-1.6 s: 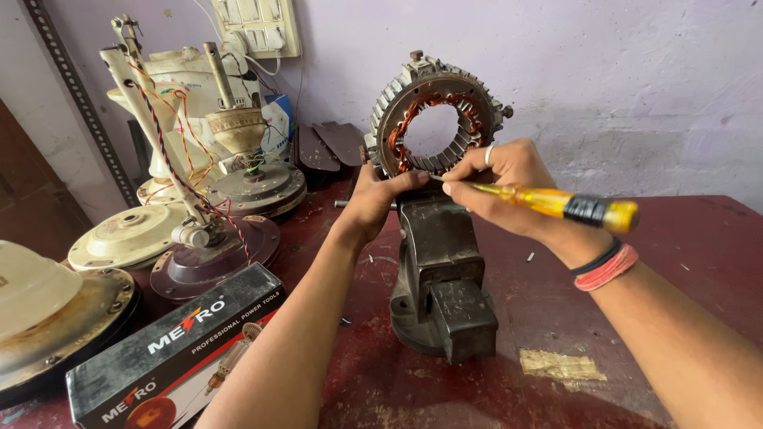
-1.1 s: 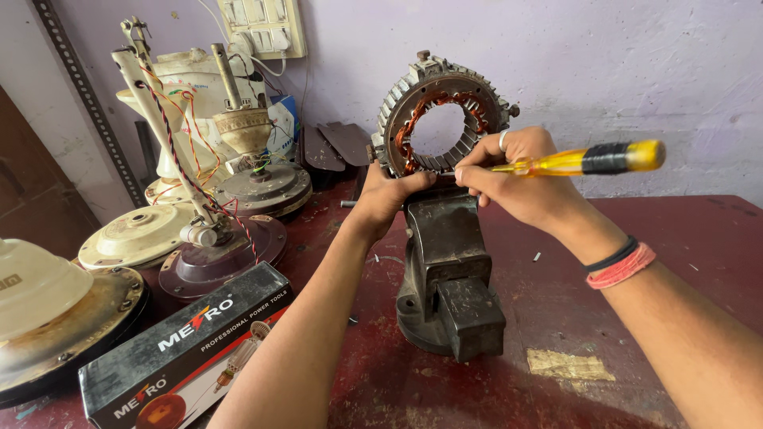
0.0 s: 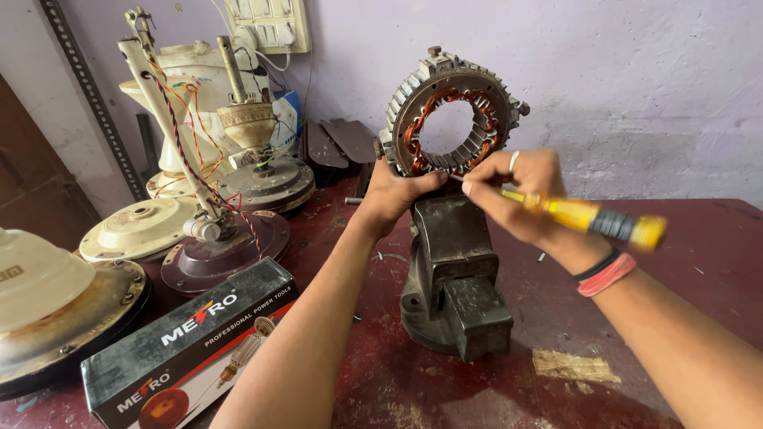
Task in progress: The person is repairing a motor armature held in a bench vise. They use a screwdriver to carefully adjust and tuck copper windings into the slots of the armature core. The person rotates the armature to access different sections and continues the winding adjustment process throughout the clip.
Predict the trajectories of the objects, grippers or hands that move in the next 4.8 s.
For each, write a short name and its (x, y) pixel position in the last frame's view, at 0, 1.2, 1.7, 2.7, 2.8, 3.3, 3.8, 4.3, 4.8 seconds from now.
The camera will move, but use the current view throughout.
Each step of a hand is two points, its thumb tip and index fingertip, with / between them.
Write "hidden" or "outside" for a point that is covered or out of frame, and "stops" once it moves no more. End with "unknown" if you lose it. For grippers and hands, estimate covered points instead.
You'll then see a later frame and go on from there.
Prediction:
yellow-handled screwdriver: (558, 209) (599, 236) (552, 180) (542, 181) (541, 180) (532, 180) (522, 174) (544, 170) (533, 174)
right hand: (468, 182)/(469, 183) (560, 130)/(548, 125) (478, 157)/(460, 146) (461, 171)/(454, 140) (462, 169)/(454, 139) (457, 174)/(442, 178) (459, 177)/(446, 176) (468, 174)/(449, 156) (461, 173)/(448, 164)

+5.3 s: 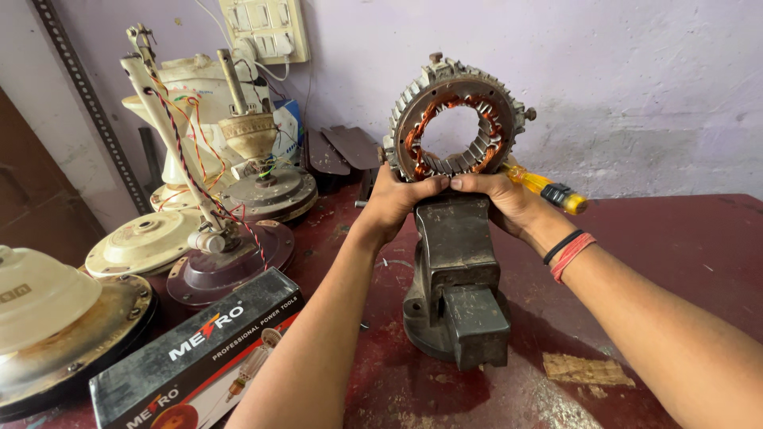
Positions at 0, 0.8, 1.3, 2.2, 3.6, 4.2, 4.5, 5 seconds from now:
yellow-handled screwdriver: (531, 181) (575, 406) (551, 412) (596, 270) (590, 221) (550, 292) (569, 314) (569, 314)
round motor stator with copper windings: (454, 126) (448, 128) (445, 129) (441, 139) (447, 142) stops
dark metal bench vise: (455, 269) (453, 272) (458, 275) (445, 249) (454, 274) (460, 289) stops
thin copper wire strand: hidden hidden hidden hidden (426, 281) (426, 281) (421, 276) (412, 267)
left hand: (445, 183)/(437, 159) (402, 172)/(416, 157) (425, 220)/(390, 166) (363, 199)/(362, 194) (410, 238)/(410, 213) (399, 219)/(385, 239) (421, 218)/(431, 206) (415, 218)/(447, 201)
right hand: (460, 183)/(448, 169) (445, 318)/(487, 298) (464, 344)/(491, 315) (554, 228)/(578, 234) (561, 219)/(575, 242) (544, 266)/(555, 268) (583, 201)/(585, 204) (427, 338)/(417, 289)

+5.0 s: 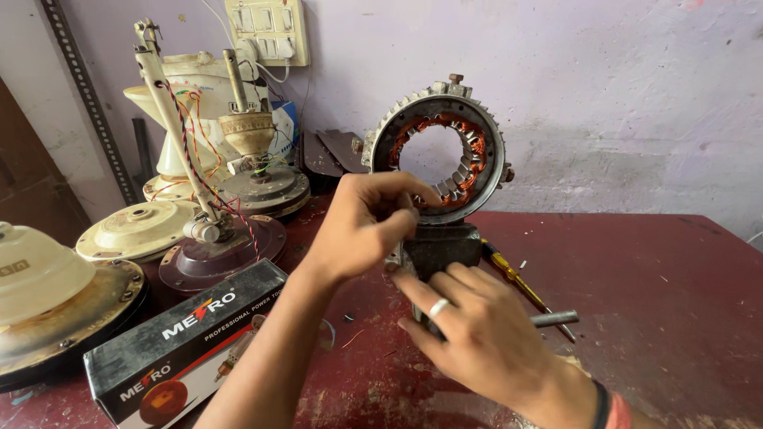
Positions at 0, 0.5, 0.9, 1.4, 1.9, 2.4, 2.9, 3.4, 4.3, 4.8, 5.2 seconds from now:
round motor stator with copper windings: (436, 155) (436, 155) (436, 155) (436, 155) (436, 155) (436, 155) (435, 157) (435, 156) (428, 138) stops
dark metal bench vise: (441, 262) (441, 262) (441, 262) (441, 262) (441, 262) (441, 262) (438, 276) (438, 276) (433, 244) stops
thin copper wire strand: (399, 265) (423, 314) (446, 315) (461, 312) (461, 321) (455, 248) (455, 248) (455, 248) (447, 262) (420, 307) (418, 254)
left hand: (405, 218)/(433, 206) (423, 250)/(450, 219) (445, 242)/(441, 226) (449, 248)/(445, 222) (442, 251)/(455, 217) (412, 226)/(371, 196) (444, 247)/(416, 188) (431, 261)/(422, 195) (419, 222)/(432, 186) (431, 230)/(444, 204) (433, 217)/(433, 201)
right hand: (409, 325)/(403, 281) (408, 365)/(416, 355) (475, 282)/(473, 267) (482, 286)/(468, 282) (491, 297)/(471, 307) (528, 163)/(540, 177) (453, 264)/(449, 226) (448, 269)/(440, 241) (450, 256)/(455, 237) (440, 274)/(433, 276) (463, 191)/(463, 190)

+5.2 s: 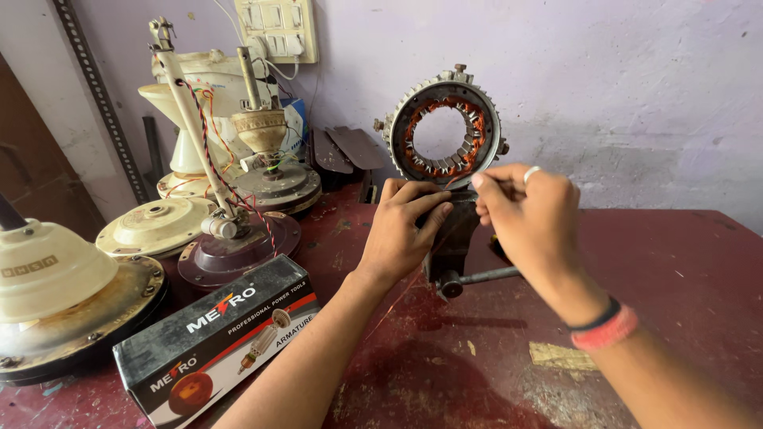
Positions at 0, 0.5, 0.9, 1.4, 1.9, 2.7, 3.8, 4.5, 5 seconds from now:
thin copper wire strand: (435, 244) (449, 159) (445, 153) (441, 157) (436, 185) (438, 177) (440, 199) (418, 270) (451, 174)
left hand: (449, 207)/(449, 191) (437, 196)/(436, 176) (439, 202)/(450, 178) (438, 216)/(435, 169) (436, 216)/(439, 166) (405, 205)/(423, 194) (455, 197)/(462, 223) (332, 390)/(318, 371) unknown
right hand: (481, 180)/(480, 179) (461, 140)/(467, 145) (450, 140)/(457, 139) (433, 200)/(453, 207) (427, 203)/(443, 220) (452, 164)/(452, 179) (443, 193)/(434, 191) (464, 157)/(465, 165) (469, 159)/(470, 166)

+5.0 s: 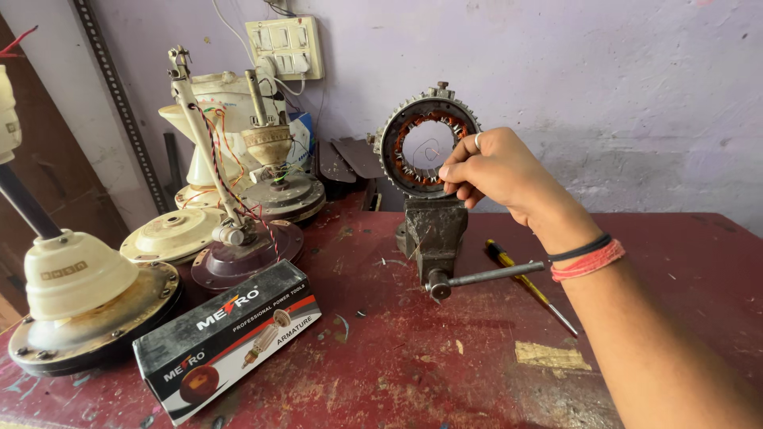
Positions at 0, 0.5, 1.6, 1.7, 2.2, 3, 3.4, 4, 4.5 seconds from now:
thin copper wire strand: (429, 185) (439, 176) (454, 177) (455, 178) (420, 194) (422, 179) (420, 174) (418, 172) (447, 177)
right hand: (446, 170)/(447, 177) (454, 167)/(457, 179) (466, 171)/(481, 173) (463, 172)/(468, 163) (419, 199)/(425, 195) (424, 189)/(428, 184) (422, 178)/(418, 171) (421, 177)/(420, 170) (450, 178)/(448, 171)

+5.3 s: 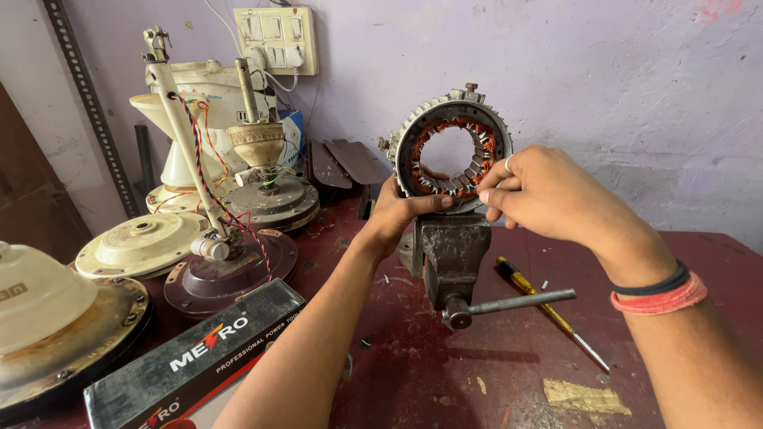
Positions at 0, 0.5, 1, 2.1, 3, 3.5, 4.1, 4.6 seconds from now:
thin copper wire strand: (475, 197) (476, 197) (477, 196) (449, 201) (466, 194) (469, 199) (485, 216) (503, 230)
left hand: (448, 203)/(439, 178) (440, 204)/(436, 180) (441, 199)/(437, 180) (440, 209)/(441, 194) (440, 199)/(438, 193) (443, 197)/(434, 169) (448, 196)/(437, 178) (450, 196)/(441, 179)
right hand: (483, 194)/(483, 194) (490, 192)/(485, 192) (489, 192)/(487, 190) (451, 198)/(450, 191) (481, 190)/(467, 190) (480, 194)/(471, 201) (497, 215)/(502, 230) (511, 233)/(514, 244)

